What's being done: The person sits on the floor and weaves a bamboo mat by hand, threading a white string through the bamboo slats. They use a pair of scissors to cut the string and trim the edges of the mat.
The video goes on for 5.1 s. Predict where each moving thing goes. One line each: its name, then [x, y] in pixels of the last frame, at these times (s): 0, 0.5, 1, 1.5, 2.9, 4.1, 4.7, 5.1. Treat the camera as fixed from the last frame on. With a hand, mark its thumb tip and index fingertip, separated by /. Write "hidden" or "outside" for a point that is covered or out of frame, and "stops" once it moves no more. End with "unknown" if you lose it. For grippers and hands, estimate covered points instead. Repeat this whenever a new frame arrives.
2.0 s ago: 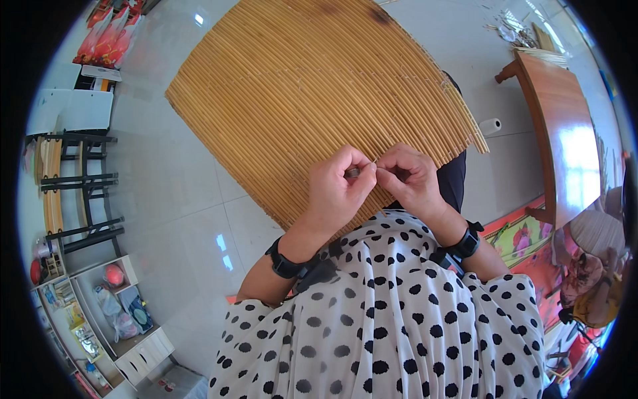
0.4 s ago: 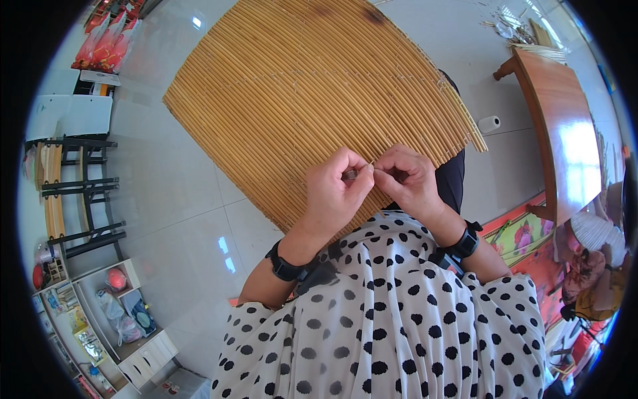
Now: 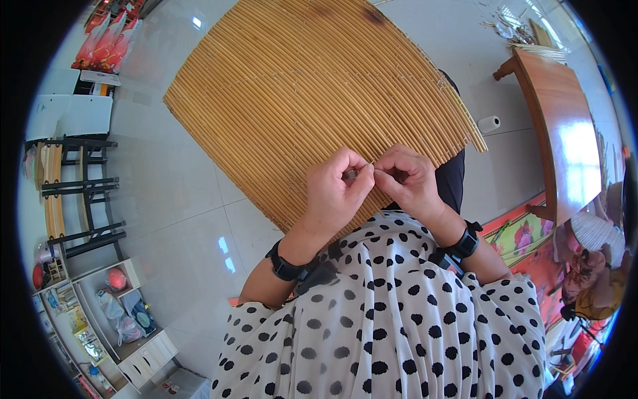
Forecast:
left hand: [369, 168]/[361, 170] [370, 166]/[362, 169] [370, 164]/[364, 166] [372, 166]/[368, 166] [383, 174]/[381, 171] [384, 173]/[380, 180] [372, 168]/[371, 168] [375, 178]/[373, 168]
right hand: [373, 174]/[376, 172] [372, 175]/[377, 173] [372, 175]/[376, 173] [371, 176]/[376, 174] [384, 158]/[382, 162] [387, 154]/[380, 161] [379, 172]/[376, 157] [381, 164]/[380, 161]

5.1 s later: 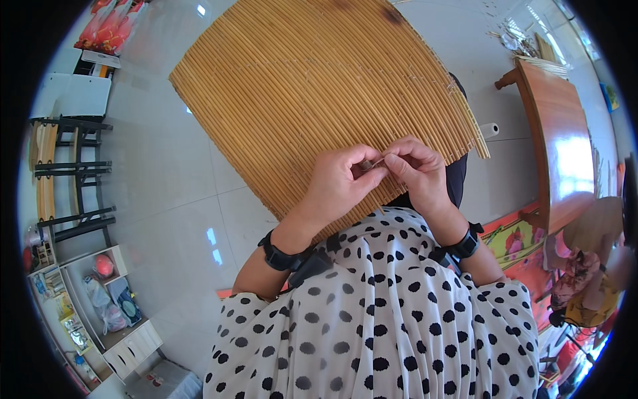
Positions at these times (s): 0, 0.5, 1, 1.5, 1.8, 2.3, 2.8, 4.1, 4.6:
green and yellow thread snips: hidden hidden hidden hidden hidden hidden [531, 239] [485, 239] [481, 211]
sewing needle with white thread: [378, 162] [382, 161] [385, 154] [373, 167] [381, 163] [394, 158] [367, 142] [347, 156] [389, 158]
left hand: [379, 173]/[378, 163] [377, 167]/[376, 165] [377, 154]/[378, 153] [382, 138]/[388, 126] [361, 144]/[363, 128] [383, 165]/[383, 161] [367, 142]/[363, 145] [348, 152]/[348, 152] [386, 156]/[385, 158]
right hand: [387, 159]/[386, 156] [392, 153]/[388, 153] [389, 158]/[385, 140] [372, 175]/[369, 169] [380, 162]/[377, 161] [402, 145]/[398, 142] [377, 145]/[376, 146] [482, 239]/[485, 243] [481, 208]/[482, 210]

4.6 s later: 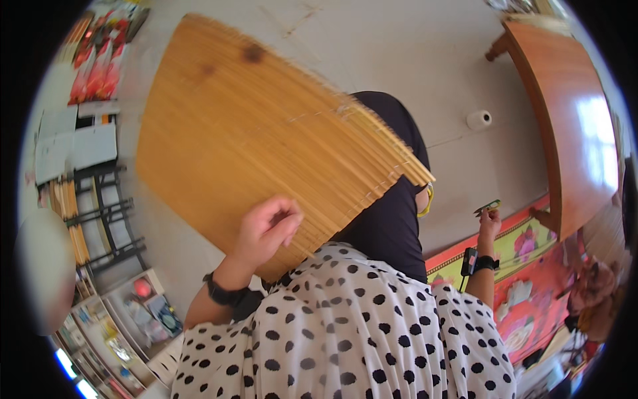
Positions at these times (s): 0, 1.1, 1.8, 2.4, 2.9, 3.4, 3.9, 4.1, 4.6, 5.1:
green and yellow thread snips: [487, 207] [346, 188] [335, 183] [345, 200] [333, 208] [353, 211] [348, 209] [345, 211] [335, 206] [326, 217]
right hand: [484, 208]/[486, 209] [350, 206]/[337, 191] [336, 203]/[335, 186] [326, 222]/[326, 196] [316, 228]/[314, 212] [306, 236]/[317, 219] [309, 231]/[320, 227] [311, 234]/[317, 231] [306, 228]/[308, 212] [300, 235]/[299, 207]

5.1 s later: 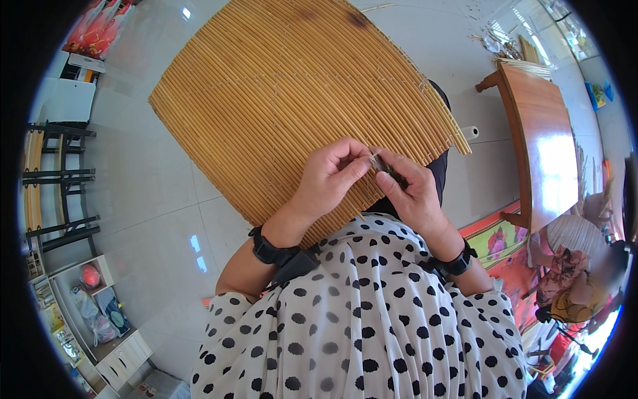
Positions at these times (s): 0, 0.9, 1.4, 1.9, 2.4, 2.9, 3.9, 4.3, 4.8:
green and yellow thread snips: [388, 171] [394, 165] [471, 181] [426, 252] hidden hidden hidden hidden hidden
sewing needle with white thread: [372, 158] [372, 159] [362, 160] [329, 179] [329, 177] [371, 168] [359, 172] stops
left hand: [368, 161]/[369, 163] [369, 164]/[368, 165] [356, 163]/[357, 163] [327, 155]/[328, 154] [329, 154]/[332, 152] [367, 167]/[365, 171] [356, 177]/[357, 179] [359, 174]/[359, 177] [362, 174]/[361, 180]
right hand: [377, 176]/[377, 151] [385, 168]/[382, 152] [485, 170]/[471, 166] [435, 238]/[429, 243] [424, 259]/[426, 258] [463, 146]/[458, 140] [399, 128]/[401, 131] [466, 146]/[469, 136] [363, 173]/[365, 167]

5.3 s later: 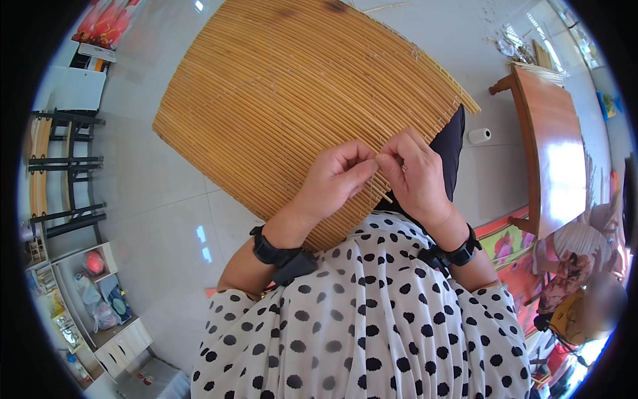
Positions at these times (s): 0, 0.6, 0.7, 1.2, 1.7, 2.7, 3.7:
right hand: [378, 155]/[388, 155] [369, 179]/[375, 176] [368, 182]/[373, 179] [372, 171]/[381, 172] stops

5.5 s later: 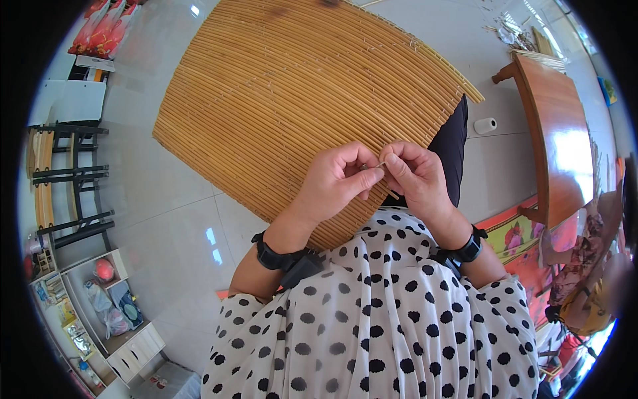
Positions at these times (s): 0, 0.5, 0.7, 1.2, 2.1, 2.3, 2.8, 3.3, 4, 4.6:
sewing needle with white thread: [382, 165] [374, 151] [364, 148] [360, 161] [370, 163] [376, 163] [383, 144] [382, 152] stops
left hand: [381, 173]/[375, 175] [370, 156]/[371, 154] [361, 147]/[364, 142] [353, 141]/[356, 137] [352, 146]/[361, 147] [347, 131]/[369, 131] [366, 144]/[378, 125] [380, 169]/[379, 147] [372, 155]/[370, 153] [379, 151]/[371, 149]
right hand: [388, 153]/[378, 161] [370, 172]/[370, 169] [369, 181]/[365, 177] [364, 194]/[362, 190] [377, 171]/[375, 168] [384, 160]/[380, 156] [384, 160]/[375, 148] [380, 165]/[377, 161] [378, 161]/[377, 161] [373, 166]/[373, 165]

